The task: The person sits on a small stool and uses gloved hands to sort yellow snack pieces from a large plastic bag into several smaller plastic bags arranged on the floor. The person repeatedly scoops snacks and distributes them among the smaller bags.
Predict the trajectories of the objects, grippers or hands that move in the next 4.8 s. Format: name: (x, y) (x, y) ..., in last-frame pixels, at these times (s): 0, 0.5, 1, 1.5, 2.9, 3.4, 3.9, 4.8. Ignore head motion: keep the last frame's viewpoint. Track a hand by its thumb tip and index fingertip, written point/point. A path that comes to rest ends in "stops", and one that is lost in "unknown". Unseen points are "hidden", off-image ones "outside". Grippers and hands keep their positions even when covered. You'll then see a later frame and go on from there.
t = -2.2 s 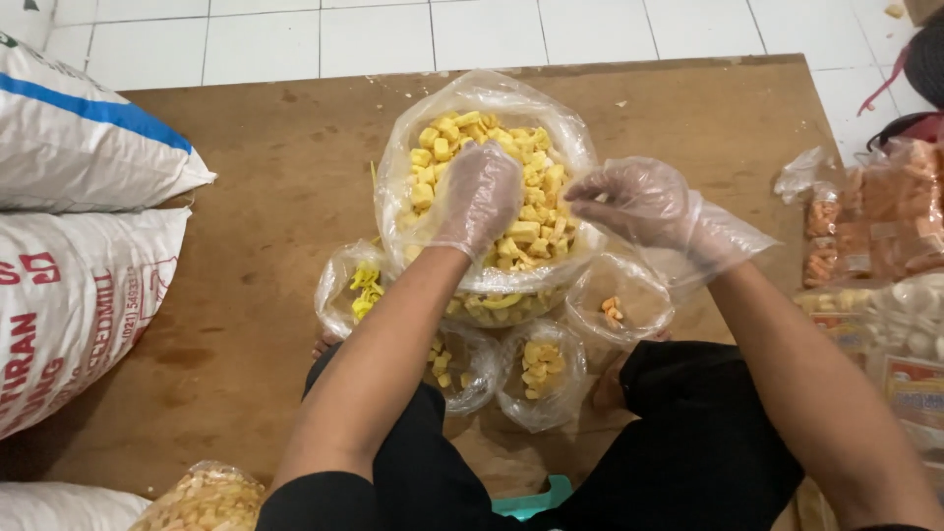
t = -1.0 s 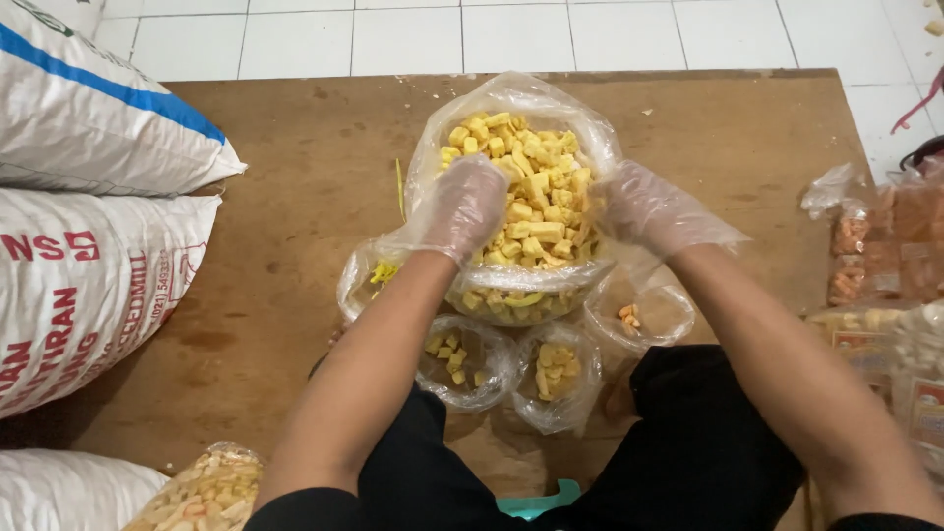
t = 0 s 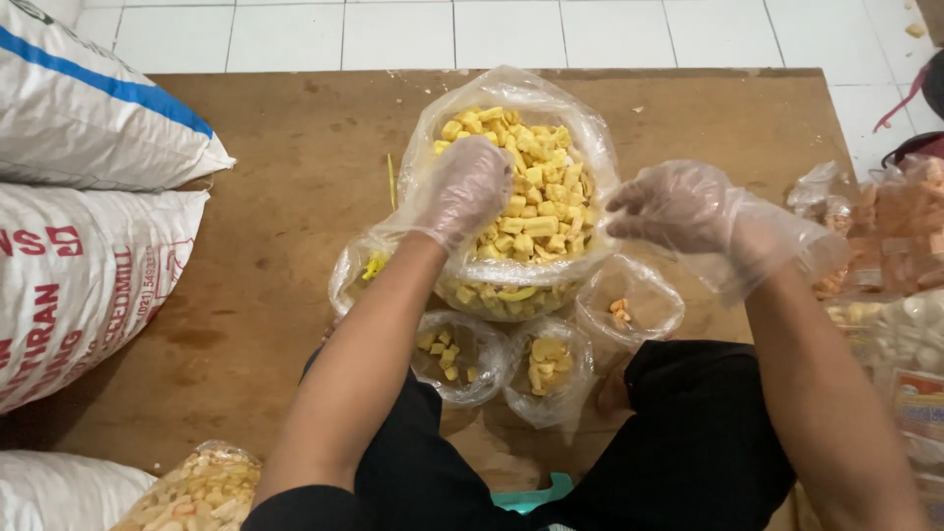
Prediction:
left hand: (501, 176)/(503, 192) (566, 184)/(567, 188) (512, 197)/(510, 204) (471, 214)/(476, 221) (467, 214)/(463, 212) (468, 208)/(460, 202) (487, 197)/(483, 199) (514, 227)/(511, 234)
right hand: (605, 238)/(602, 220) (571, 188)/(557, 174) (558, 213)/(551, 201) (547, 250)/(558, 250) (504, 213)/(512, 204) (506, 206)/(509, 209) (564, 267)/(555, 260) (582, 270)/(566, 266)

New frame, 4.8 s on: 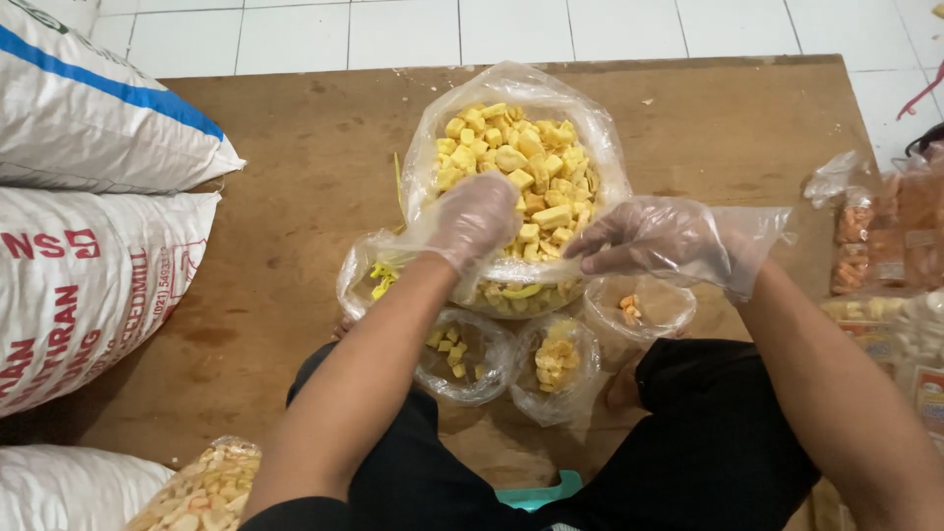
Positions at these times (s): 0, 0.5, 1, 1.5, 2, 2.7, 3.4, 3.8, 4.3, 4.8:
left hand: (517, 222)/(514, 229) (526, 211)/(522, 218) (541, 191)/(521, 216) (514, 212)/(510, 222) (520, 212)/(511, 218) (532, 181)/(511, 209) (533, 248)/(513, 241) (517, 227)/(500, 218) (468, 195)/(462, 202) (505, 221)/(492, 202)
right hand: (584, 265)/(568, 261) (586, 215)/(566, 181) (581, 236)/(566, 230) (593, 244)/(569, 245) (591, 229)/(572, 221) (563, 220)/(557, 211) (561, 252)/(559, 243) (540, 225)/(560, 205) (534, 214)/(548, 202) (538, 212)/(545, 188)

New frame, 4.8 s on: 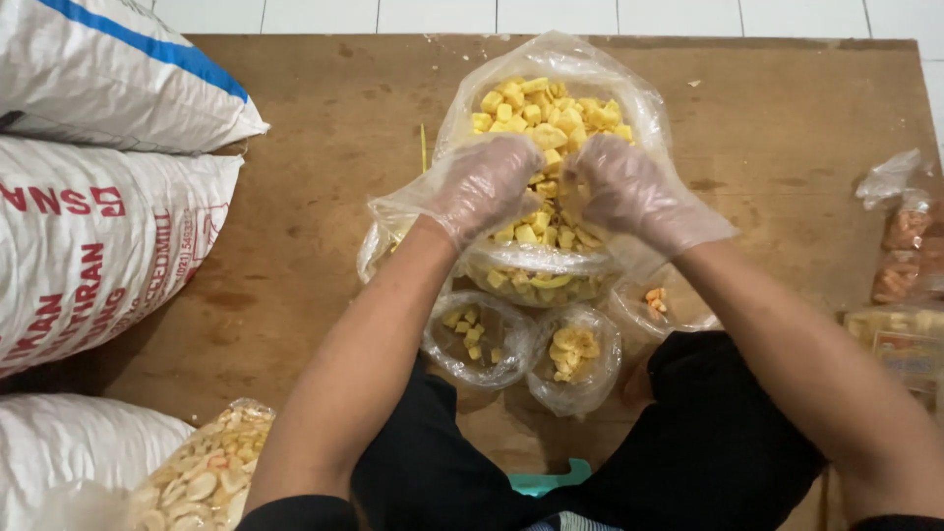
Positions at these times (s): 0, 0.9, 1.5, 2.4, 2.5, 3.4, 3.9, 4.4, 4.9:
pale yellow snack piece: hidden hidden (574, 206) (477, 314) (475, 317) hidden hidden hidden hidden
left hand: (542, 208)/(529, 186) (504, 298)/(462, 275) (583, 216)/(567, 213) (489, 314)/(465, 300) (484, 319)/(464, 299) (550, 244)/(535, 240) (620, 212)/(602, 207) (650, 214)/(644, 222) (653, 215)/(622, 241)
right hand: (575, 199)/(585, 172) (592, 227)/(592, 198) (595, 207)/(580, 201) (631, 220)/(627, 200) (633, 218)/(633, 204) (590, 194)/(590, 204) (639, 197)/(635, 210) (676, 208)/(682, 226) (641, 233)/(642, 250)

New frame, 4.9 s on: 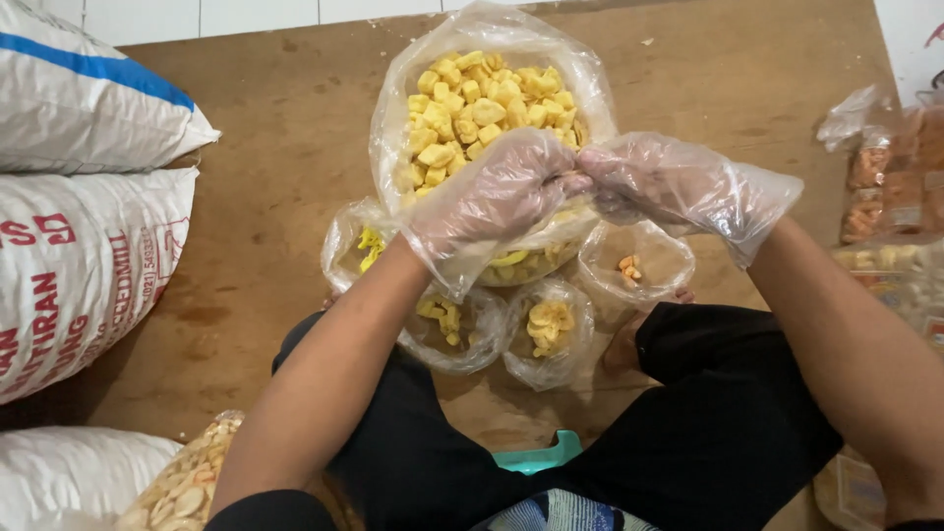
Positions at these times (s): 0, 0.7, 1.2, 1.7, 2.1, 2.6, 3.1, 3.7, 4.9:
white round cracker: (509, 175) (509, 175) (509, 175) hidden hidden hidden hidden (530, 147) (514, 332)
left hand: (572, 178)/(546, 208) (495, 213)/(510, 219) (417, 199)/(441, 213) (452, 211)/(462, 221) (465, 199)/(471, 209) (489, 202)/(484, 203) (489, 188)/(487, 192) (503, 162)/(511, 161) (506, 180)/(509, 185)
right hand: (573, 199)/(576, 216) (527, 231)/(532, 250) (539, 229)/(533, 227) (516, 198)/(509, 180) (526, 203)/(527, 184) (524, 218)/(534, 198) (518, 191)/(523, 199) (516, 164)/(513, 168) (562, 191)/(551, 179)

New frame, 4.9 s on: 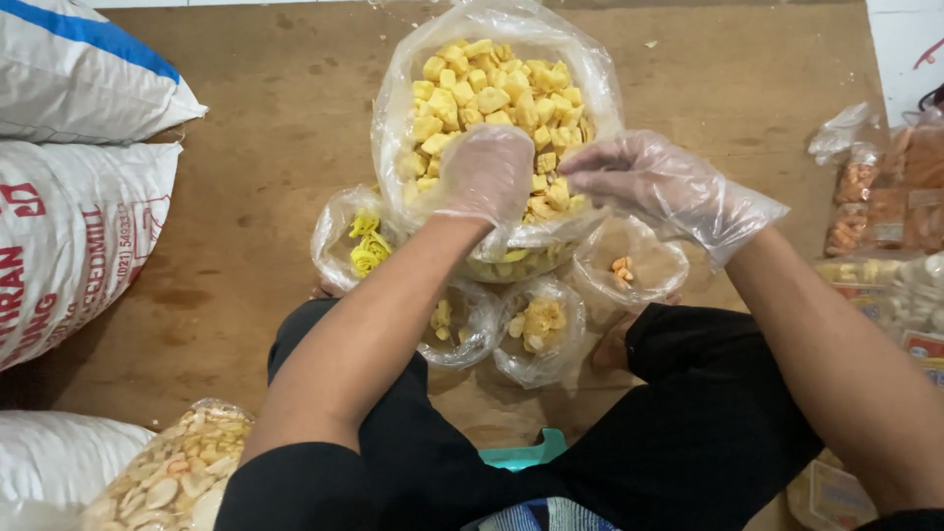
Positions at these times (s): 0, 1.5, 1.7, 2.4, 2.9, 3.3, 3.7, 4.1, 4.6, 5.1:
yellow snack cube: hidden hidden (466, 204) (427, 263) hidden hidden hidden hidden hidden hidden
left hand: (514, 173)/(516, 179) (444, 245)/(450, 235) (469, 204)/(485, 139) (422, 292)/(410, 267) (433, 277)/(421, 262) (504, 210)/(458, 213) (542, 151)/(510, 190) (501, 217)/(465, 216) (432, 328)/(402, 294) (437, 336)/(417, 295)
right hand: (576, 187)/(564, 175) (519, 176)/(519, 157) (504, 191)/(505, 157) (530, 200)/(521, 187) (528, 193)/(550, 194) (519, 156)/(528, 188) (532, 167)/(546, 187) (554, 202)/(580, 195) (564, 202)/(576, 197) (543, 213)/(566, 196)

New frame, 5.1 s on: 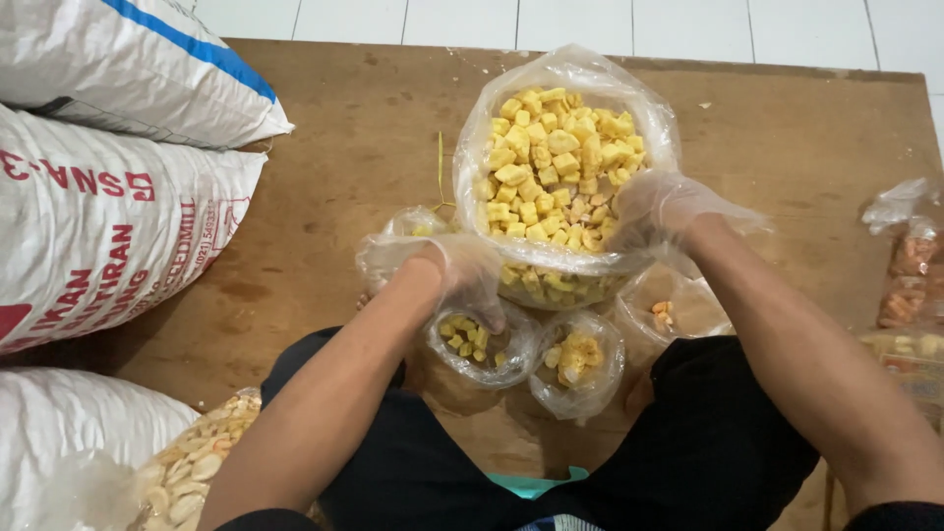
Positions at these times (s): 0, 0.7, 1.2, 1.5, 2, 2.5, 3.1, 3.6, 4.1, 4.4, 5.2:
handful of yellow snack cubes: hidden (614, 187) (607, 195) (612, 187) (630, 164) hidden hidden hidden hidden hidden hidden
left hand: (496, 344)/(478, 306) (620, 211)/(593, 175) (601, 209)/(586, 220) (596, 211)/(572, 223) (610, 201)/(549, 228) (545, 301)/(495, 298) (488, 329)/(486, 313) (573, 202)/(555, 217) (634, 170)/(622, 200) (638, 169)/(617, 193) (561, 266)/(532, 266)
right hand: (604, 244)/(625, 232) (628, 188)/(605, 187) (618, 206)/(615, 218) (616, 194)/(610, 186) (620, 182)/(630, 160) (632, 126)/(641, 145) (629, 110)/(641, 143) (622, 110)/(642, 151) (702, 139)/(649, 163) (646, 141)/(631, 190) (618, 210)/(641, 208)

